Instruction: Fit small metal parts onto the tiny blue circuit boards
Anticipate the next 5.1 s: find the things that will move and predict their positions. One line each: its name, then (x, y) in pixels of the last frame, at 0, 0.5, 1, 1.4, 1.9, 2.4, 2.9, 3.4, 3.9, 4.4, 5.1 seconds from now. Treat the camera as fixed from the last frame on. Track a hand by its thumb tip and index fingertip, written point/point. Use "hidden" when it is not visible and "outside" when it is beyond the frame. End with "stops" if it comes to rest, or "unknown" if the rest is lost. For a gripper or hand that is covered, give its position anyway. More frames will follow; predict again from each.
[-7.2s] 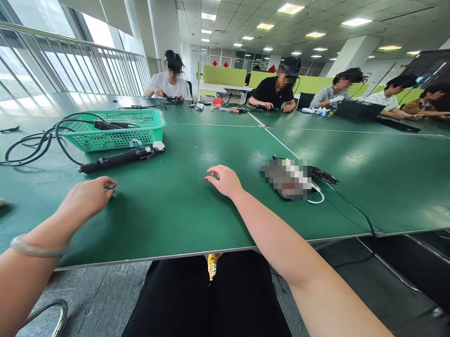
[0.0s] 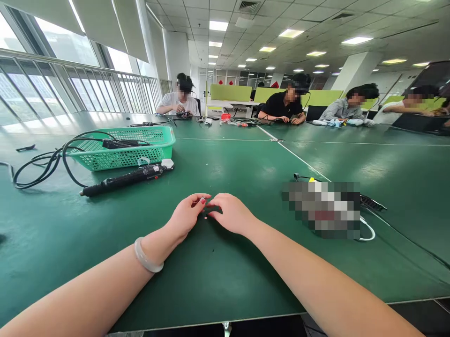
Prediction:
left hand: (206, 199)/(210, 198) (208, 206)/(211, 198) (215, 212)/(215, 197) (216, 215)/(218, 199) (217, 214)/(221, 200) (216, 211)/(217, 196) (206, 203)/(209, 198) (215, 208)/(211, 204) (217, 211)/(213, 204) (200, 198)/(201, 195) (212, 204)/(216, 203)
right hand: (210, 213)/(205, 210) (219, 206)/(215, 207) (217, 204)/(216, 207) (214, 205)/(216, 212) (213, 204)/(216, 212) (214, 202)/(219, 204) (219, 212)/(218, 220) (217, 203)/(217, 207) (215, 203)/(215, 205) (207, 220)/(207, 221) (217, 202)/(216, 207)

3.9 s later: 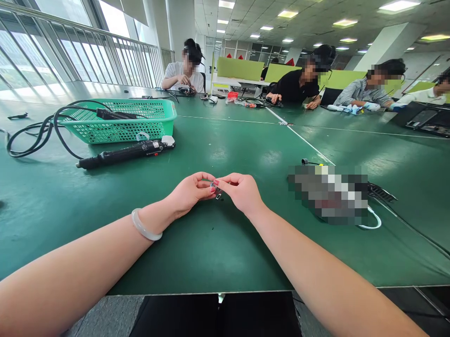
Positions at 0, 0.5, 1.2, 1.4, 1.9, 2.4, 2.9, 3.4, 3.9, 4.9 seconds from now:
tiny blue circuit board: (213, 184) (204, 176) (213, 183) (213, 185) (213, 184) (209, 179) (211, 182) (214, 184) (215, 184) (211, 182)
left hand: (219, 189)/(214, 183) (201, 175)/(202, 172) (214, 182)/(217, 181) (215, 182)/(218, 183) (213, 182)/(217, 181) (206, 178)/(206, 176) (210, 184)/(211, 176) (217, 187)/(215, 182) (217, 187)/(214, 183) (211, 185)/(212, 178)
right hand: (217, 181)/(216, 183) (207, 198)/(207, 199) (219, 180)/(217, 186) (217, 182)/(216, 187) (223, 177)/(216, 179) (219, 197)/(216, 196) (228, 195)/(226, 200) (226, 183)/(222, 189) (221, 183)/(221, 190) (227, 193)/(219, 198)

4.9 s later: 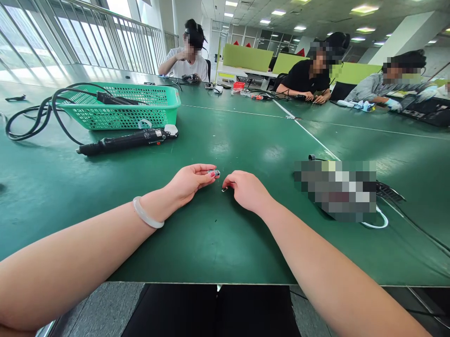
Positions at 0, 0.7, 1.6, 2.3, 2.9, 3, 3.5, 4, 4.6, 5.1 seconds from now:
tiny blue circuit board: (215, 173) (215, 174) (217, 177) (220, 185) (218, 185) (219, 185) (218, 181) (221, 176) (213, 177) (125, 169)
small rectangular silver metal clip: (224, 189) (227, 187) (234, 190) (228, 182) (220, 184) (220, 184) (218, 181) (221, 175) hidden hidden
left hand: (214, 176)/(215, 169) (216, 177)/(216, 170) (219, 183)/(218, 173) (222, 193)/(223, 182) (221, 194)/(223, 184) (221, 193)/(223, 183) (220, 188)/(218, 168) (219, 187)/(217, 168) (216, 179)/(222, 176) (132, 175)/(132, 171)
right hand: (230, 185)/(222, 190) (233, 183)/(225, 185) (239, 189)/(236, 192) (237, 179)/(231, 186) (228, 182)/(223, 187) (228, 180)/(223, 185) (224, 183)/(218, 182) (227, 179)/(222, 176) (215, 182)/(215, 181) (221, 178)/(220, 173)

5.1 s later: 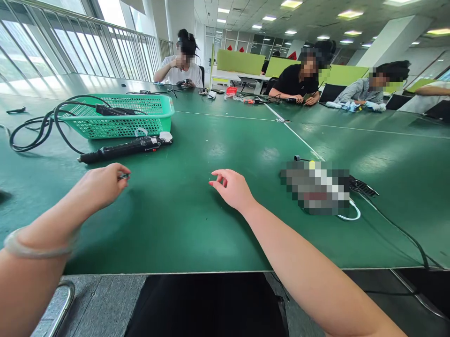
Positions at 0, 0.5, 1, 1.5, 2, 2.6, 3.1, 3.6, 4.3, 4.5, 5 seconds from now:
tiny blue circuit board: (124, 176) (121, 193) (132, 181) (170, 179) (205, 177) (211, 183) (212, 181) (211, 181) (211, 181) (212, 182) (209, 179)
left hand: (131, 181)/(130, 177) (123, 194)/(123, 192) (141, 182)/(142, 181) (209, 169)/(212, 169) (209, 182)/(211, 173) (215, 191)/(218, 177) (215, 189)/(219, 176) (216, 187)/(218, 175) (215, 186)/(217, 174) (212, 179)/(217, 175) (213, 183)/(217, 175)
right hand: (211, 181)/(210, 176) (212, 183)/(209, 179) (211, 186)/(208, 182) (220, 192)/(214, 187) (218, 190)/(217, 189) (215, 183)/(216, 184) (214, 181)/(215, 183) (215, 179)/(216, 183) stops

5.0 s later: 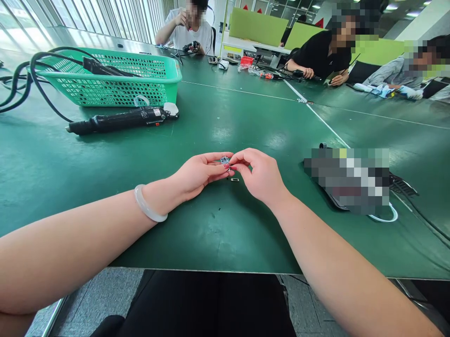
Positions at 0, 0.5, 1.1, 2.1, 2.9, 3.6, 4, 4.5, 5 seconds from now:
tiny blue circuit board: (225, 161) (225, 159) (227, 162) (225, 160) (215, 154) (219, 159) (220, 160) (225, 167) (213, 153)
left hand: (230, 167)/(235, 157) (232, 170)/(233, 152) (235, 172)/(234, 153) (233, 168)/(234, 152) (218, 156)/(223, 148) (219, 157)/(223, 154) (219, 156)/(226, 155) (228, 161)/(231, 165) (210, 152)/(217, 148)
right hand: (236, 163)/(230, 167) (235, 162)/(230, 159) (231, 162)/(232, 166) (228, 158)/(229, 163) (233, 179)/(235, 178) (233, 173)/(231, 176) (234, 169)/(231, 174) (232, 160)/(229, 170) (224, 173)/(222, 173)

